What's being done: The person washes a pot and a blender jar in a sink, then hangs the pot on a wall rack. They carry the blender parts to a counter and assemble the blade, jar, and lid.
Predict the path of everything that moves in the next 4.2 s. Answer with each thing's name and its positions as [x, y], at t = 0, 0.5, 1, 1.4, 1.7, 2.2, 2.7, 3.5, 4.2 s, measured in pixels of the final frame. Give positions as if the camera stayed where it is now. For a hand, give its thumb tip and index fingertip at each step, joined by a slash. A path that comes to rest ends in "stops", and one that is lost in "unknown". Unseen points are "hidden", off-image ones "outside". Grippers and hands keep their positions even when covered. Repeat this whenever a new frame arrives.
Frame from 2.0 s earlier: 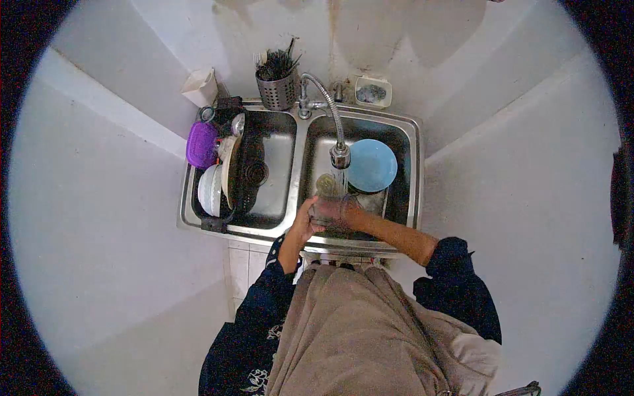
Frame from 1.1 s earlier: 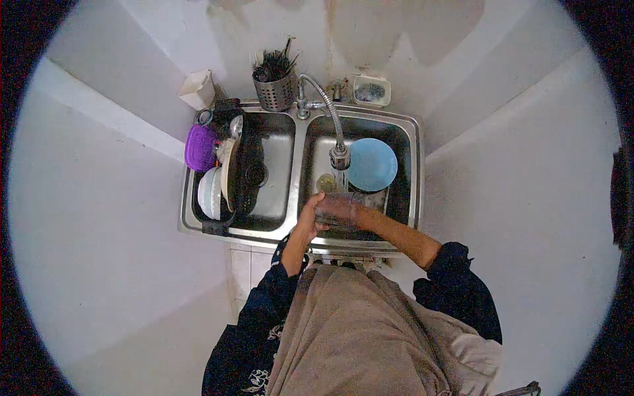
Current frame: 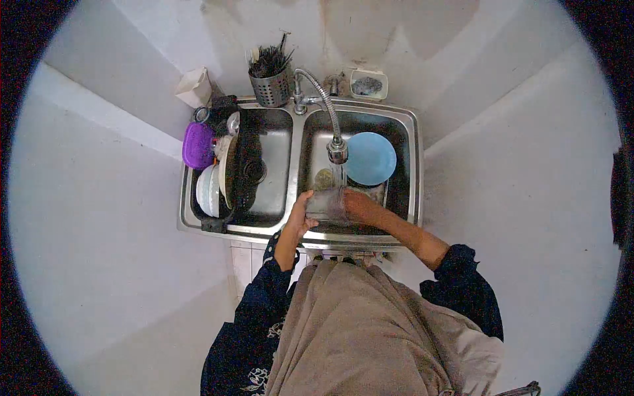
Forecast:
clear plastic blender jar: [327, 204] [327, 203] [327, 208] [331, 211] [329, 203] [338, 199] [350, 201] [346, 203] [349, 207]
left hand: [310, 191]/[316, 195] [310, 191]/[318, 195] [309, 191]/[317, 191] [312, 194]/[319, 197] [308, 193]/[309, 194] [356, 207]/[328, 187] [346, 197]/[335, 193] [338, 197]/[329, 189] [340, 201]/[343, 200]
right hand: [338, 209]/[329, 202] [335, 211]/[339, 202] [348, 200]/[335, 206] [326, 208]/[318, 204] [340, 198]/[343, 191] [365, 195]/[365, 196] [356, 210]/[353, 196] [347, 210]/[346, 198] [341, 216]/[338, 207]

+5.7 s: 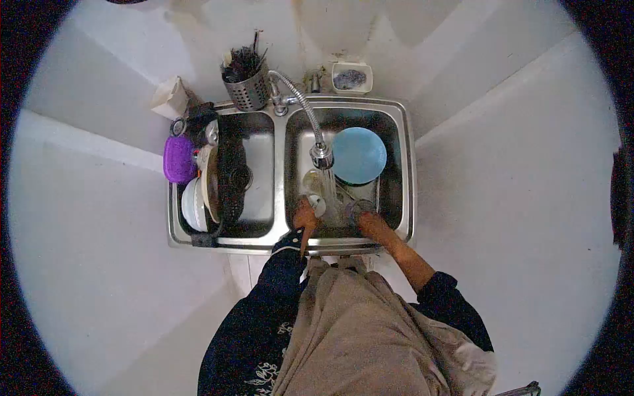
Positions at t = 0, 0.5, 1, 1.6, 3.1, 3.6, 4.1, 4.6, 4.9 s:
clear plastic blender jar: [361, 213] [364, 200] [366, 209] [364, 235] stops
white blender blade base: [314, 206] [314, 206] [309, 209] [313, 204] [318, 203] [318, 199] [300, 204] [312, 210] [307, 207]
green and yellow sponge: hidden hidden hidden [367, 206] [337, 185] [333, 194] [328, 204] [322, 198] [331, 206]
left hand: [319, 214]/[306, 197] [319, 208]/[310, 193] [316, 219]/[295, 198] [328, 223]/[298, 193] [307, 210]/[310, 193] [310, 204]/[316, 196] [279, 205]/[301, 195] [287, 207]/[310, 193] [280, 209]/[301, 192]
right hand: [362, 228]/[356, 220] [360, 226]/[351, 215] [367, 223]/[360, 211] [369, 211]/[367, 200] [333, 187]/[324, 181] [326, 223]/[320, 206] [340, 218]/[333, 204] [333, 215]/[324, 205] [336, 213]/[331, 198]

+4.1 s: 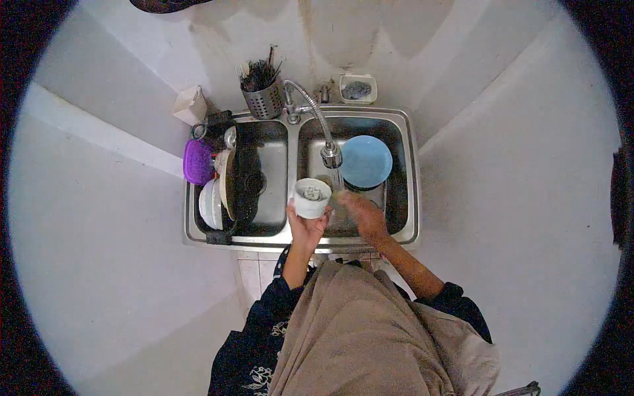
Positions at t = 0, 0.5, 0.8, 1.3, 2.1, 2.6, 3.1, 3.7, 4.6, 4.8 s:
white blender blade base: [311, 198] [322, 203] [317, 200] [323, 207] [332, 200] [332, 200] [329, 199] [323, 197] [325, 206] [325, 208]
green and yellow sponge: [337, 198] [331, 189] [339, 196] [330, 199] [353, 182] [336, 179] [349, 191] [340, 182] [331, 192] [343, 199]
left hand: [291, 199]/[312, 192] [299, 200]/[320, 189] [293, 201]/[313, 188] [307, 202]/[326, 190] [356, 219]/[307, 178] [349, 216]/[311, 175] [344, 219]/[312, 176] [318, 192]/[307, 180] [310, 196]/[325, 191] [303, 199]/[321, 193]
right hand: [348, 211]/[341, 197] [340, 205]/[332, 194] [344, 204]/[339, 189] [340, 214]/[330, 211] [353, 202]/[353, 188] [352, 194]/[339, 189] [358, 196]/[343, 190] [353, 200]/[343, 185] [344, 208]/[331, 196] [348, 212]/[340, 195]

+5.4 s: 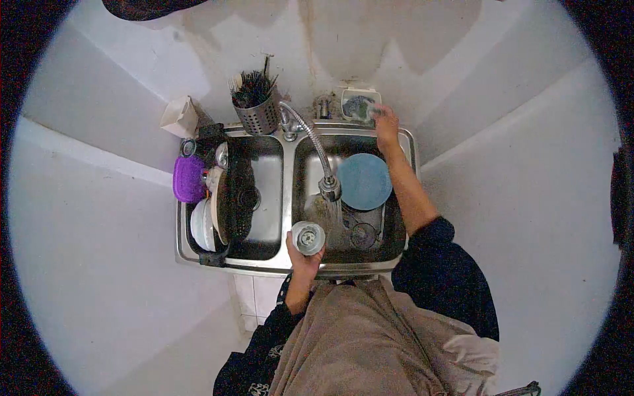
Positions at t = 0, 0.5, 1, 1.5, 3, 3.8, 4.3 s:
white blender blade base: [308, 238] [327, 222] [338, 214] [331, 210] [331, 214] [326, 215] [335, 220]
left hand: [289, 232]/[305, 226] [308, 218]/[324, 209] [327, 207]/[336, 202] [320, 210]/[324, 203] [318, 201]/[331, 196] [339, 229]/[323, 200] [322, 210]/[330, 204]
right hand: [373, 113]/[374, 110] [335, 203]/[333, 201] [341, 202]/[346, 198] [336, 205]/[341, 199] [331, 212]/[346, 190] [320, 211]/[323, 206] [339, 200]/[331, 200]

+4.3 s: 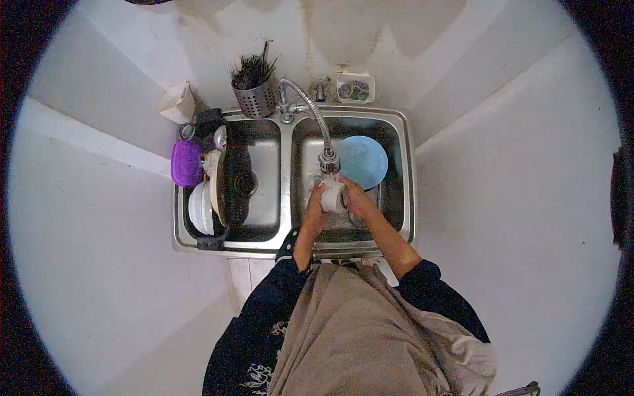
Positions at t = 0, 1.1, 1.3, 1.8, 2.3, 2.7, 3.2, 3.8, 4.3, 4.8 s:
clear plastic blender jar: [359, 216] [359, 216] [359, 216] [359, 216] [359, 216] [359, 216] [359, 216] [364, 211] [331, 187] [335, 187]
white blender blade base: [334, 196] [326, 196] [326, 196] [325, 197] [333, 197] [334, 192] [318, 194] [301, 213] stops
left hand: [321, 185]/[329, 181] [310, 187]/[328, 185] [309, 187]/[328, 184] [306, 188]/[325, 184] [324, 187]/[327, 185] [347, 199]/[324, 175] [319, 189]/[307, 181] [303, 209]/[285, 201] stops
right hand: [338, 176]/[330, 177] [329, 192]/[334, 185] [329, 192]/[334, 185] [332, 194]/[332, 185] [345, 184]/[343, 180] [344, 188]/[344, 180] [341, 186]/[343, 179] [354, 229]/[363, 192] [325, 203]/[340, 173] [325, 201]/[341, 173]

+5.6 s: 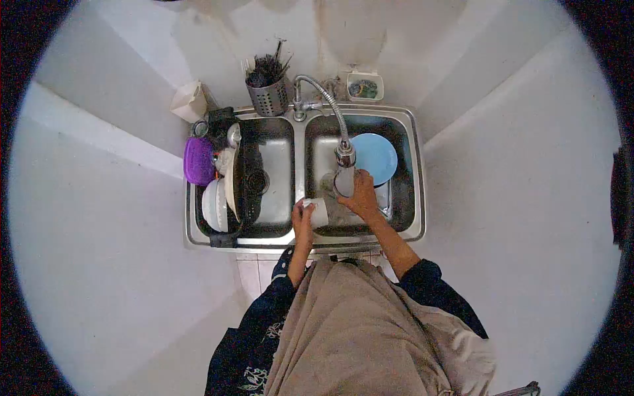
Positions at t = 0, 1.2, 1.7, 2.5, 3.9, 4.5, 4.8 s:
white blender blade base: [315, 212] [320, 193] [308, 194] [303, 203] [299, 210] stops
left hand: [310, 205]/[304, 199] [302, 189]/[320, 183] [293, 191]/[309, 182] [288, 202]/[303, 192] [284, 210]/[299, 200] [286, 207]/[304, 198] [287, 206]/[306, 198]
right hand: [341, 197]/[357, 167] [342, 193]/[362, 166] [353, 191]/[364, 178] [361, 176]/[361, 176] [340, 192]/[357, 165] stops

